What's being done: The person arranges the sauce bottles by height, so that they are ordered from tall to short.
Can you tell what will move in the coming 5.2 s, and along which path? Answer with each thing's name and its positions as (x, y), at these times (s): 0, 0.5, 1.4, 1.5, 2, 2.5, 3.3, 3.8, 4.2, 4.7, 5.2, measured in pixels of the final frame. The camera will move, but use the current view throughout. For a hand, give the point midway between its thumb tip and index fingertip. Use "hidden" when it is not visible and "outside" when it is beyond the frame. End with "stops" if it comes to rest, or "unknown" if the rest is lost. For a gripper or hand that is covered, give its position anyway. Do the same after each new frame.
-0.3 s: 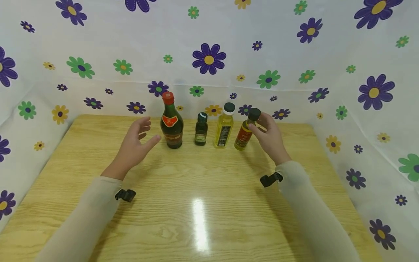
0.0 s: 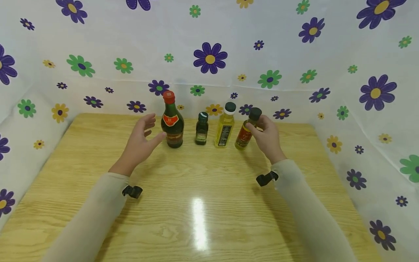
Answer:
large dark bottle with red cap: (172, 123) (172, 122) (173, 123) (173, 122) (172, 124) (171, 131) (183, 148) (190, 156) stops
left hand: (163, 124) (173, 120) (176, 121) (176, 121) (176, 123) (174, 129) (187, 146) (194, 154) stops

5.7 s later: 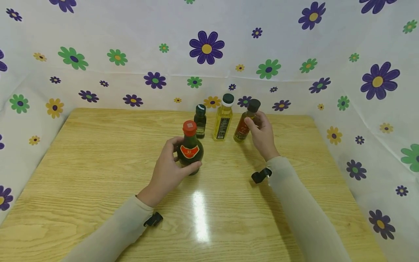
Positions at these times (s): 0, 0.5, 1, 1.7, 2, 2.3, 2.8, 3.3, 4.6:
right hand: (247, 115) (247, 115) (247, 115) (247, 114) (248, 115) (252, 113) (257, 105) (240, 102) (226, 105)

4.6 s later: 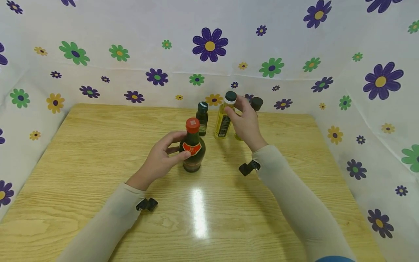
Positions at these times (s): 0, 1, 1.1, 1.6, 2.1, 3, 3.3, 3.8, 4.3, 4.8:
clear yellow oil bottle with black label: (225, 117) (225, 118) (226, 118) (230, 134) (224, 145) (217, 149) stops
right hand: (228, 103) (226, 107) (228, 107) (230, 124) (226, 136) (218, 141) stops

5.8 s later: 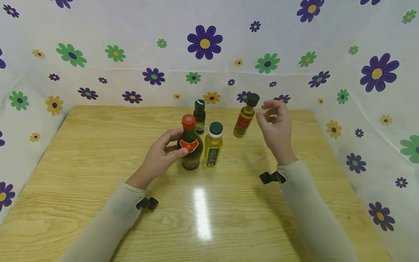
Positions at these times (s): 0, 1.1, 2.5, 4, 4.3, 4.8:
amber oil bottle with red label and black cap: (245, 117) (245, 117) (238, 142) (229, 151) stops
right hand: (260, 110) (246, 112) (239, 141) (231, 148) stops

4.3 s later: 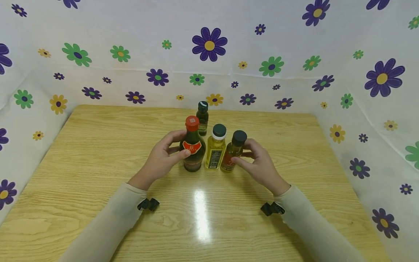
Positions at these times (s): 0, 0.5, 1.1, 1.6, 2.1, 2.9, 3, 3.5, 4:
right hand: (234, 151) (234, 150) (237, 150) (255, 130) (238, 113) (205, 112) stops

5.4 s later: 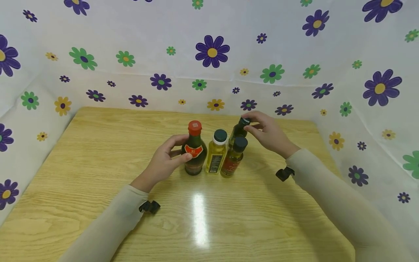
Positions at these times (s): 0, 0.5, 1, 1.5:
small dark green bottle: (239, 131) (252, 146) (249, 158) (250, 162)
right hand: (243, 124) (255, 137) (254, 148) (256, 153)

